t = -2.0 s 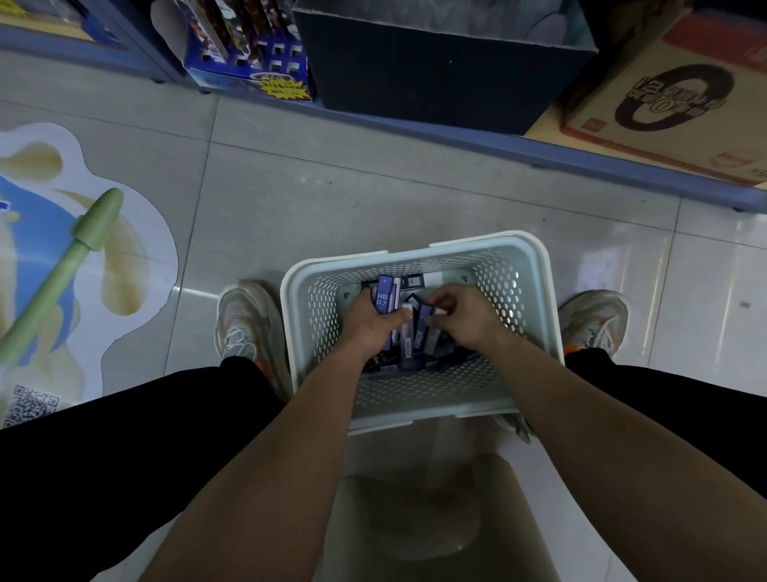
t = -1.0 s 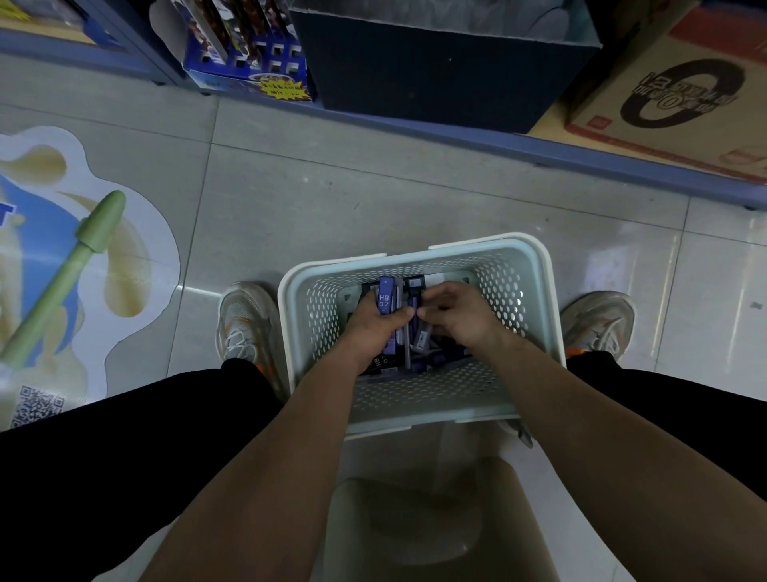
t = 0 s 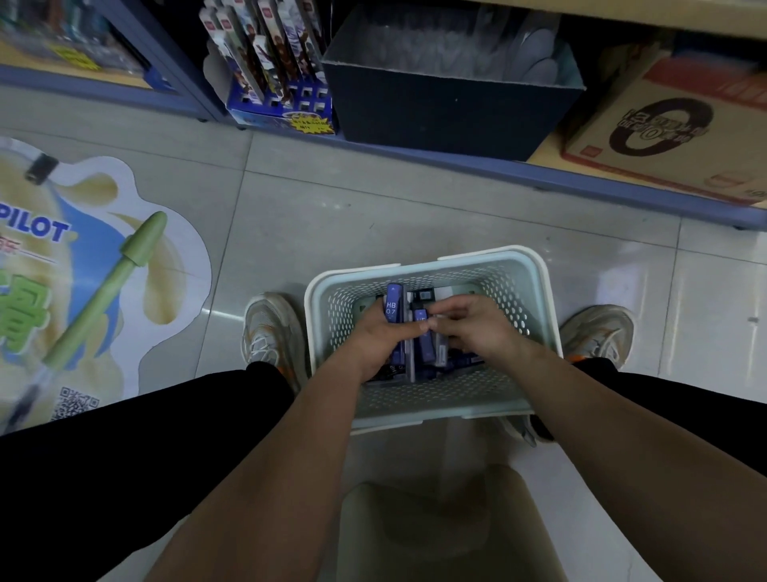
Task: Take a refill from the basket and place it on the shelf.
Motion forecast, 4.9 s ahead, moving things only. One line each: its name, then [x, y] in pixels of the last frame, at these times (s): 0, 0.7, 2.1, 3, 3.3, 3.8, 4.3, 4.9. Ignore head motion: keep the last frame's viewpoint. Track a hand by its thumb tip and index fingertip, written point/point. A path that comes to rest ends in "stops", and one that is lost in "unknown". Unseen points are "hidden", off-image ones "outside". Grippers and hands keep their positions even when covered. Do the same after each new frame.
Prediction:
blue HB 0.7 lead refill case: [394, 310] [349, 264] outside outside outside outside outside outside
blue lead refill case: [424, 336] [413, 320] outside outside outside outside outside outside
black HB lead refill case: hidden [405, 263] outside outside outside outside outside outside
clear white lead refill case: [440, 347] [515, 292] outside outside outside stops
left hand: [431, 331]/[421, 313] [421, 299]/[401, 253] outside outside outside outside outside outside
right hand: [426, 324]/[427, 313] [480, 304]/[458, 287] outside outside outside outside outside outside

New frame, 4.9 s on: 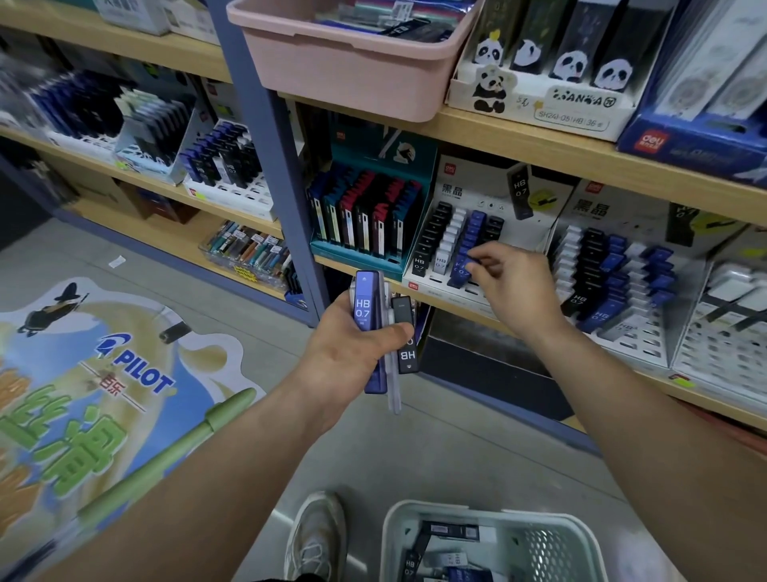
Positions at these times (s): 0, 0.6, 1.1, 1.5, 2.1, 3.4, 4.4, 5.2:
blue HB 0.7 lead refill case: [368, 322] [367, 320] [377, 320] [379, 318] [367, 318] [383, 309] [572, 344] [554, 339]
black HB lead refill case: [405, 334] [405, 332] [416, 327] [467, 291] [485, 271] [479, 273] stops
clear white lead refill case: hidden hidden [402, 360] [399, 353] [390, 357] [427, 331] [721, 346] [670, 276]
clear white lead refill case: hidden hidden hidden hidden hidden hidden [594, 341] [574, 336]
left hand: [411, 324]/[398, 301] [411, 321]/[399, 300] [421, 323]/[408, 304] [423, 316]/[406, 303] [411, 319]/[393, 301] [428, 309]/[413, 301] [615, 370]/[594, 347] [591, 359]/[576, 342]
right hand: [470, 264]/[469, 252] [459, 272]/[457, 254] [420, 350]/[425, 325] [490, 301]/[492, 279] [502, 262]/[498, 248] [450, 377]/[445, 356] outside [708, 273]/[703, 267]

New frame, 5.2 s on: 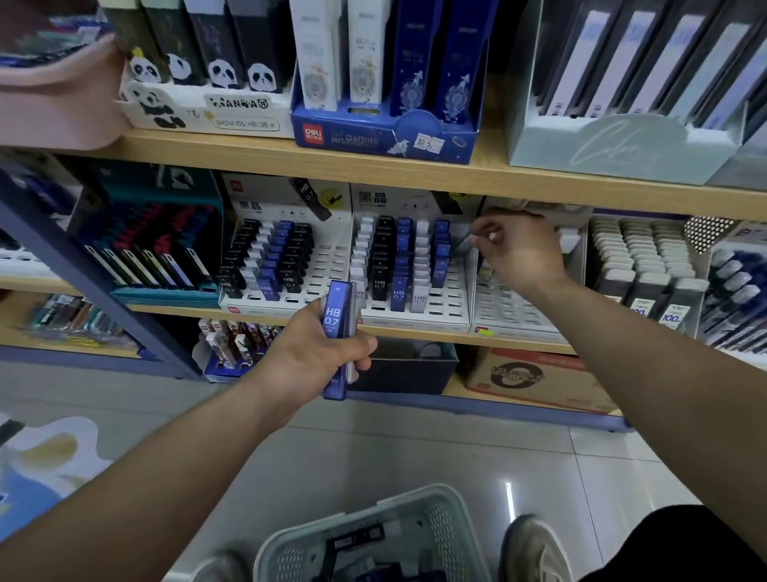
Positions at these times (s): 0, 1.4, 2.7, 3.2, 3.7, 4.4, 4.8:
blue HB 0.7 lead refill case: [337, 330] [343, 344] [269, 340] [161, 364] [126, 367] [186, 348] [233, 341]
clear white lead refill case: [465, 242] [455, 231] stops
clear white lead refill case: [355, 322] [366, 331] [365, 278] [240, 273] [240, 281] stops
clear white lead refill case: hidden hidden [286, 324] [178, 351] [142, 352] [201, 338] [275, 317]
left hand: [372, 340]/[360, 327] [392, 365]/[388, 326] [304, 346]/[294, 337] [201, 366]/[190, 356] [168, 364]/[159, 351] [229, 357]/[228, 337] [279, 344]/[277, 321]
right hand: [472, 235]/[470, 230] [378, 315]/[367, 309] [380, 262]/[381, 253] [250, 258]/[245, 253] [245, 269]/[241, 264] [198, 326]/[201, 313] [285, 311]/[274, 292]

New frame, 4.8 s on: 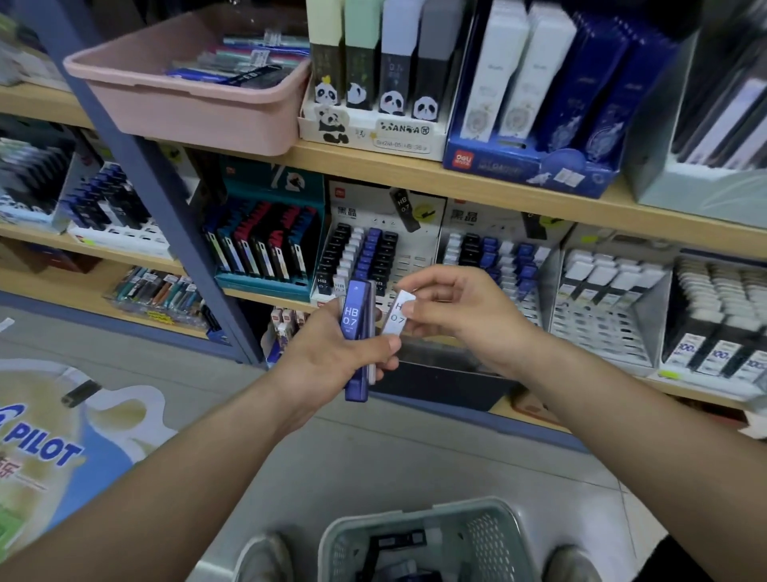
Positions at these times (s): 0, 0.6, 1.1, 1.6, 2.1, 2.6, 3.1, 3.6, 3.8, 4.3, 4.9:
blue HB 0.7 lead refill case: [355, 332] [326, 333] [309, 331] [307, 332] [308, 328] [347, 340] [361, 336] [337, 313] [347, 312] [441, 318] [467, 337]
clear white lead refill case: [397, 316] [415, 246] [407, 244] stops
clear white lead refill case: [372, 330] [339, 322] [320, 325] [320, 325] [320, 321] [362, 332] [411, 308] [401, 333] [399, 307] [507, 350] [567, 272]
left hand: [398, 340]/[392, 320] [361, 341]/[343, 326] [343, 335]/[326, 325] [345, 334]/[327, 322] [345, 330]/[331, 318] [391, 350]/[383, 328] [405, 344]/[390, 326] [382, 315]/[360, 301] [394, 309]/[373, 297] [487, 328]/[466, 308] [502, 347]/[485, 336]
right hand: [405, 311]/[398, 293] [419, 235]/[418, 231] [406, 232]/[408, 233] [406, 230]/[405, 230] [405, 236]/[401, 229] [364, 305]/[356, 305] [422, 289]/[416, 271] [404, 322]/[405, 331] [412, 334]/[422, 327] [486, 337]/[481, 302] [572, 258]/[584, 256]

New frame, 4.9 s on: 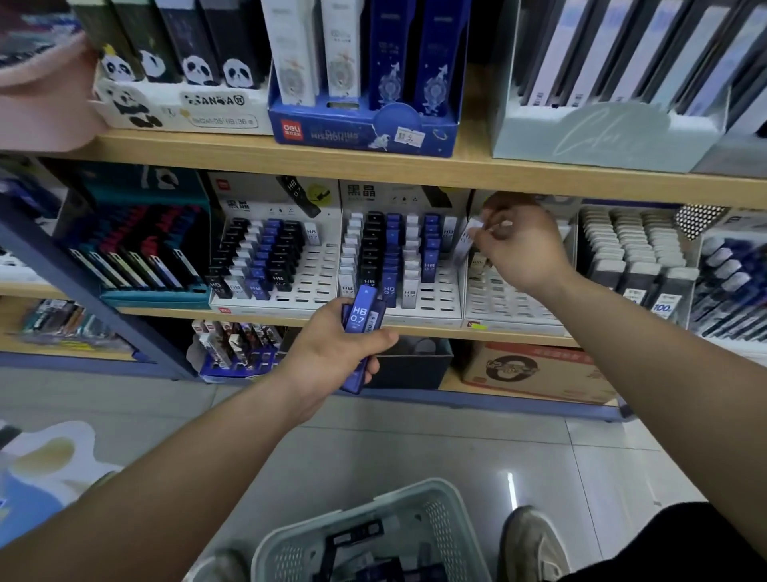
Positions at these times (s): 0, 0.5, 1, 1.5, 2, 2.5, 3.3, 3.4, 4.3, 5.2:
blue HB 0.7 lead refill case: [358, 326] [349, 327] [345, 325] [349, 327] [389, 302] [376, 319] [449, 272] [447, 267] [432, 275] hidden
clear white lead refill case: [465, 240] [456, 241] [448, 239] stops
blue lead refill case: [375, 317] [367, 315] [360, 312] [362, 326] [322, 301] [326, 294] [337, 311] [341, 317] [346, 329] [395, 290]
left hand: [397, 331]/[378, 322] [385, 327]/[369, 319] [376, 326]/[362, 314] [382, 330]/[374, 311] [356, 309]/[351, 304] [363, 318]/[350, 294] [370, 325]/[356, 316] [369, 326]/[356, 322] [357, 319]/[356, 313] [367, 310]/[369, 307]
right hand: [469, 225]/[480, 220] [457, 233]/[461, 232] [455, 231]/[453, 215] [367, 313]/[360, 283] [409, 294]/[401, 287] [406, 343]/[384, 305] [457, 259]/[464, 250] [457, 257]/[463, 248] [441, 262]/[435, 254] [415, 276]/[415, 263]

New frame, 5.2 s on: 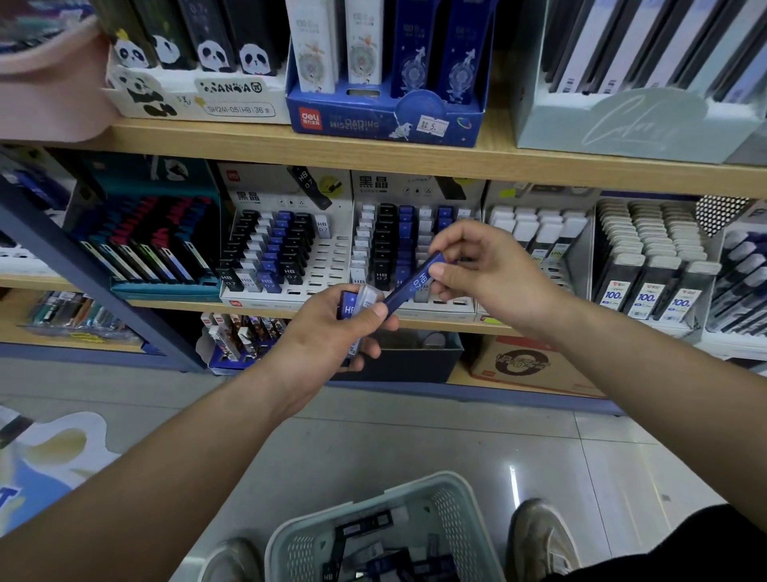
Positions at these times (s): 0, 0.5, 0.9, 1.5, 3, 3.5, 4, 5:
blue lead refill case: [411, 284] [407, 289] [454, 284] [458, 274] hidden hidden hidden hidden
clear white lead refill case: [364, 306] [352, 295] [379, 304] [372, 312] [319, 221] [316, 232] [307, 232] [307, 232]
blue HB 0.7 lead refill case: [348, 306] [340, 299] [365, 306] [357, 309] [247, 304] [216, 302] [221, 295] [328, 230]
left hand: [382, 304]/[384, 301] [381, 300]/[377, 299] [406, 311]/[400, 306] [382, 305]/[388, 300] [262, 303]/[275, 292] [232, 311]/[244, 293] [232, 302]/[240, 287] [249, 310]/[241, 281]
right hand: [431, 269]/[432, 257] [432, 276]/[434, 260] [470, 270]/[472, 247] [472, 268]/[470, 258] [327, 211]/[327, 208] [318, 219]/[316, 217] [292, 223]/[284, 209] [328, 208]/[327, 210]

